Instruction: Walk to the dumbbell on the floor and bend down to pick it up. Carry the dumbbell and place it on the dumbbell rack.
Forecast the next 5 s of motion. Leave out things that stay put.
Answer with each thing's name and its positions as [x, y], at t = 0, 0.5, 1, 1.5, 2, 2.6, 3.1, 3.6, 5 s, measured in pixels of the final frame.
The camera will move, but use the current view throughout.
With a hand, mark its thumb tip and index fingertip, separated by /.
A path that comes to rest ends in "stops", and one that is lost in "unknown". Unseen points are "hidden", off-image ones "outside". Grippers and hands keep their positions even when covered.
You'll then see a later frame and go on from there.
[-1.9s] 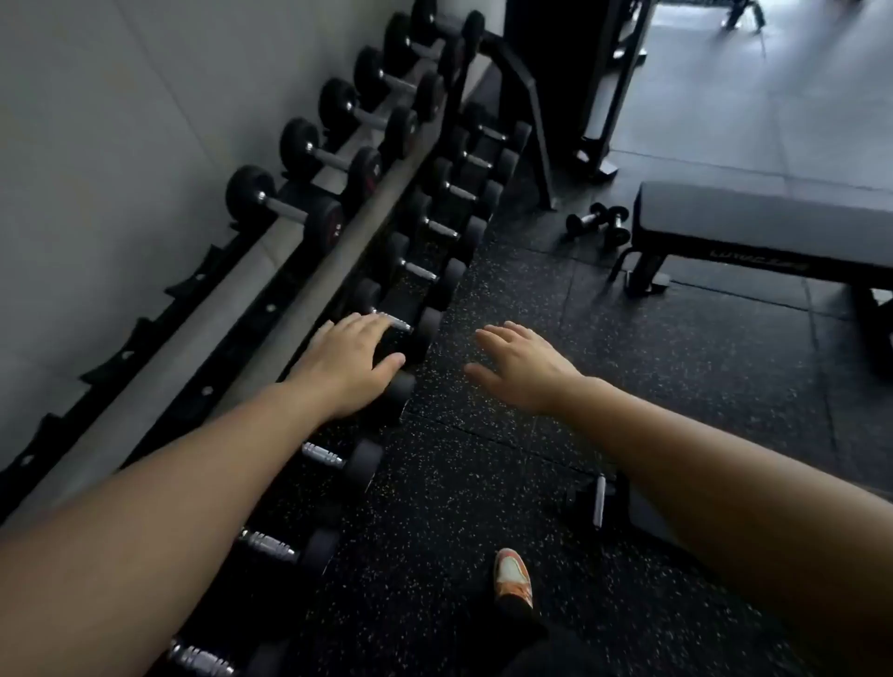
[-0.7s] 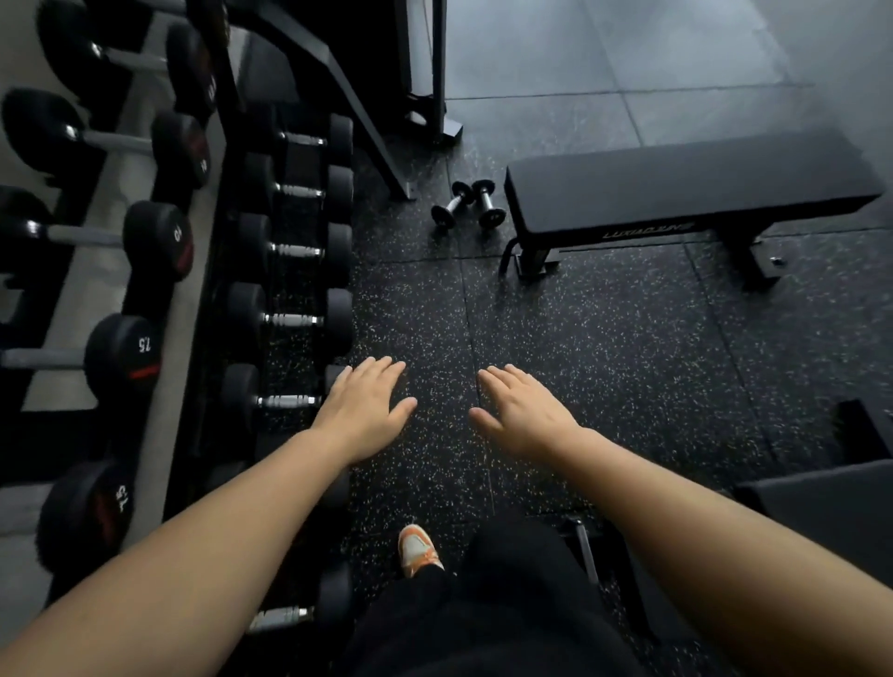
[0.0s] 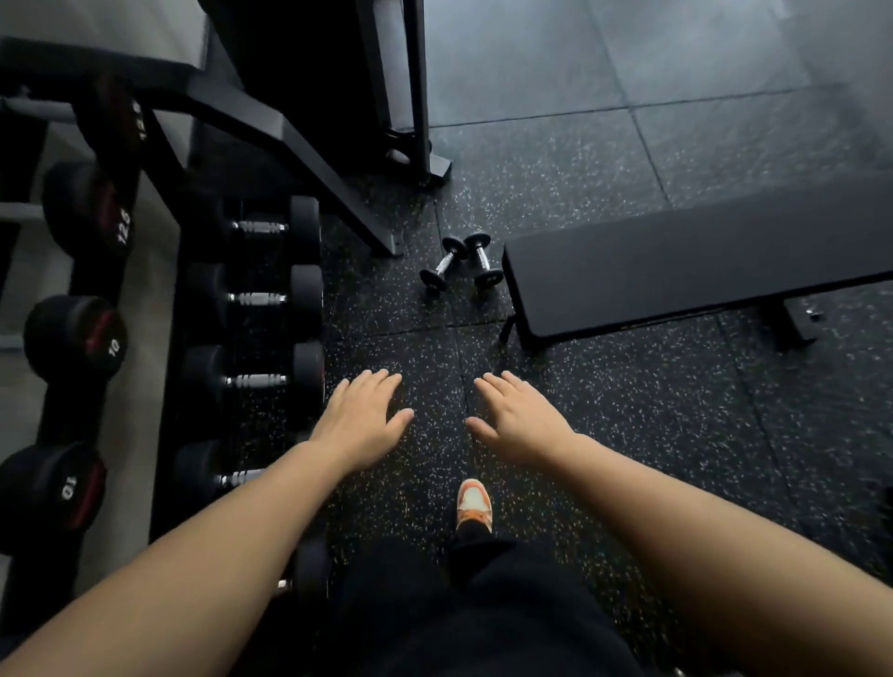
small black dumbbell with thin heads: [444, 264] [444, 264] [444, 264] [444, 264] [448, 264] [442, 264] [430, 206] [378, 162] outside
small black dumbbell with thin heads: [483, 261] [483, 261] [483, 261] [483, 261] [482, 259] [485, 257] [480, 185] [431, 107] outside
left hand: [409, 406]/[396, 370] [406, 253]/[400, 235] [435, 213]/[429, 207] [450, 224]/[444, 222] [457, 259]/[449, 256] [451, 253]/[445, 256] [439, 190]/[433, 197] [376, 131]/[367, 146] outside
right hand: [468, 417]/[480, 376] [448, 269]/[464, 251] [461, 212]/[473, 208] [470, 219]/[479, 220] [476, 258]/[487, 258] [481, 256]/[485, 254] [472, 182]/[478, 178] [418, 105]/[418, 98] outside

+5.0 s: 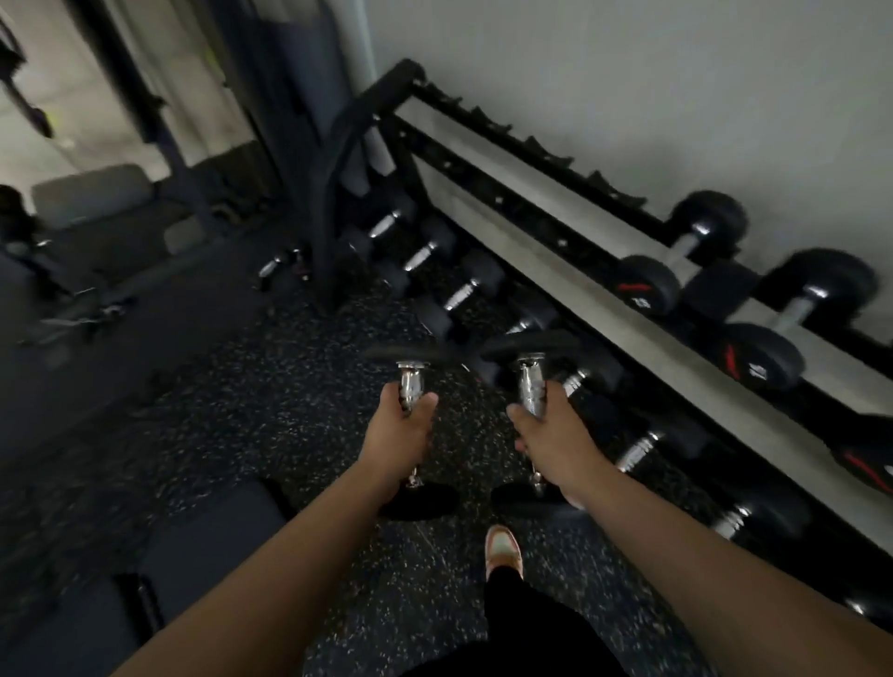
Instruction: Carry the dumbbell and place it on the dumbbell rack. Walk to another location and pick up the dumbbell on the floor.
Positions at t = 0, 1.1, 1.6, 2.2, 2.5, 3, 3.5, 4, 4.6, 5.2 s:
small black dumbbell with thin heads: [412, 424] [287, 190] [340, 132] [407, 115] [420, 125] [425, 140] [425, 141] [423, 130] [430, 126] [430, 126]
small black dumbbell with thin heads: [533, 422] [326, 148] [371, 97] [417, 90] [432, 93] [455, 111] [463, 125] [454, 108] [415, 74] hidden
left hand: [430, 393]/[419, 396] [288, 154]/[286, 154] [346, 94]/[345, 96] [410, 78]/[411, 81] [425, 88]/[427, 90] [432, 99]/[433, 105] [431, 98]/[432, 103] [422, 85]/[424, 83] [303, 88]/[298, 91] [168, 135]/[165, 142]
right hand: [510, 403]/[523, 388] [326, 155]/[336, 156] [373, 102]/[385, 106] [422, 89]/[431, 94] [437, 92]/[444, 97] [458, 109]/[467, 115] [465, 124]/[477, 130] [452, 108]/[476, 116] [353, 82]/[373, 83] [210, 111]/[234, 113]

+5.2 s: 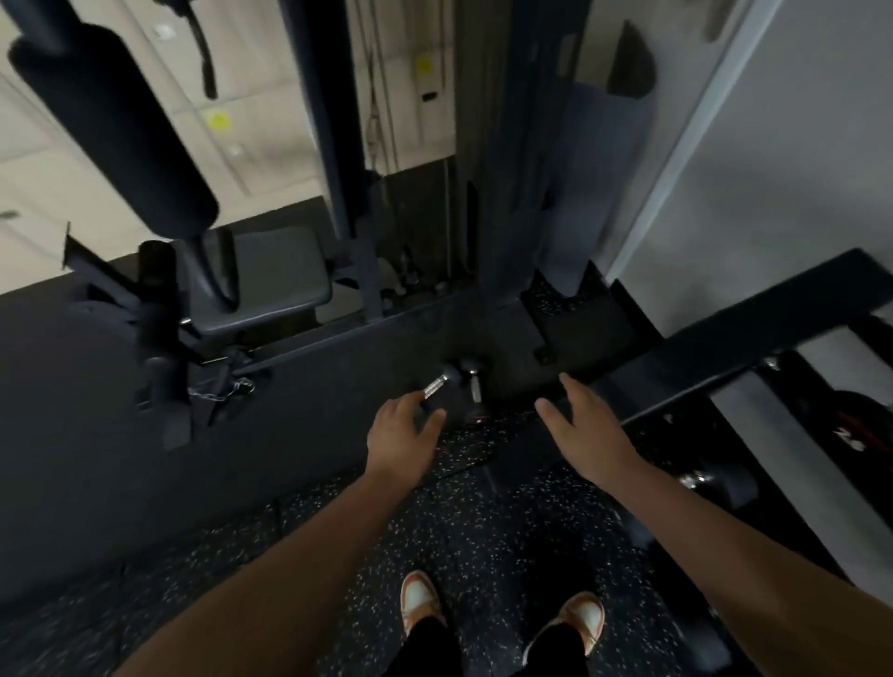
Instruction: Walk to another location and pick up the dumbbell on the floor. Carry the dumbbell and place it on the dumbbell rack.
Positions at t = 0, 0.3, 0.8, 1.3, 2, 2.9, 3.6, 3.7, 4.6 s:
black dumbbell with thick heads: [434, 387] [434, 387] [434, 387] [434, 387] [433, 389] [424, 366] [446, 292] [451, 287] [607, 456]
black dumbbell with thick heads: [476, 389] [476, 389] [476, 389] [476, 389] [476, 395] [478, 380] [510, 329] [514, 329] [676, 604]
left hand: [439, 410]/[421, 395] [383, 396]/[374, 382] [425, 326]/[413, 319] [438, 353]/[429, 348] [445, 381]/[439, 385] [438, 351]/[434, 362] [468, 274]/[459, 289] [475, 270]/[469, 283] [658, 455]/[639, 463]
right hand: [539, 399]/[562, 374] [464, 395]/[491, 373] [463, 340]/[483, 332] [472, 354]/[488, 351] [467, 384]/[478, 384] [469, 367]/[478, 369] [506, 305]/[515, 312] [511, 305]/[518, 311] [709, 565]/[712, 579]

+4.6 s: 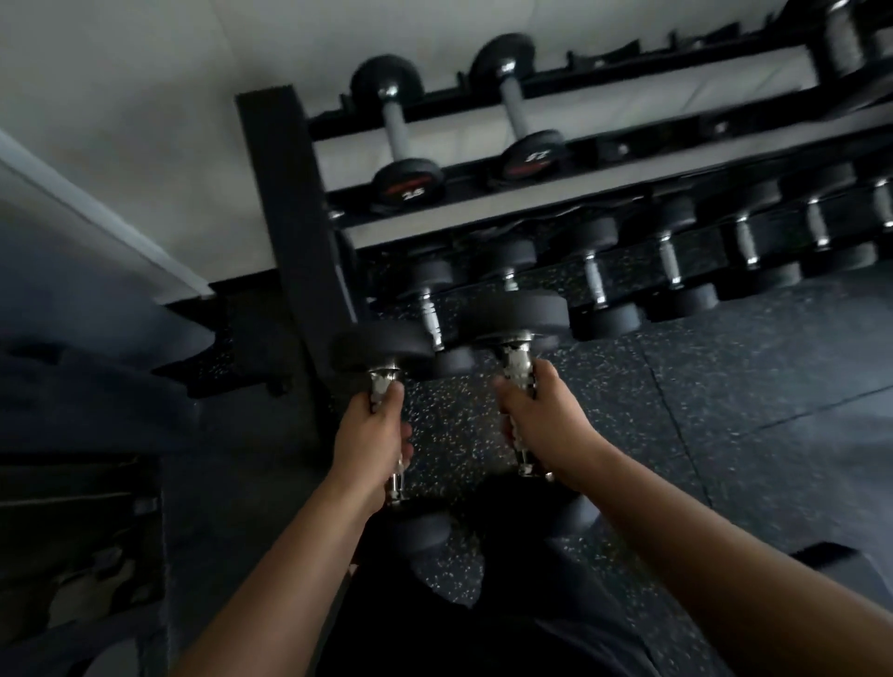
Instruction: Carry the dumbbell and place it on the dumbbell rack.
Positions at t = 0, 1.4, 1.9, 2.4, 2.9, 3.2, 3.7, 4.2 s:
black dumbbell with thick heads: [389, 436] [648, 131] [640, 91] [628, 91] stops
black dumbbell with thick heads: [523, 412] [765, 109] [780, 79] [772, 82] [754, 62] [731, 70] [719, 84] [721, 79]
left hand: [397, 382]/[402, 398] [649, 85]/[647, 103] [638, 55]/[637, 68] [629, 58]/[624, 70] [624, 61]/[609, 78] [622, 64]/[607, 76] [621, 64]/[605, 79] [625, 58]/[612, 74]
right hand: [495, 376]/[506, 375] [743, 84]/[749, 79] [756, 64]/[763, 56] [750, 65]/[753, 62] [738, 41]/[745, 42] [715, 50]/[720, 50] [707, 65]/[713, 61] [705, 54]/[713, 64]

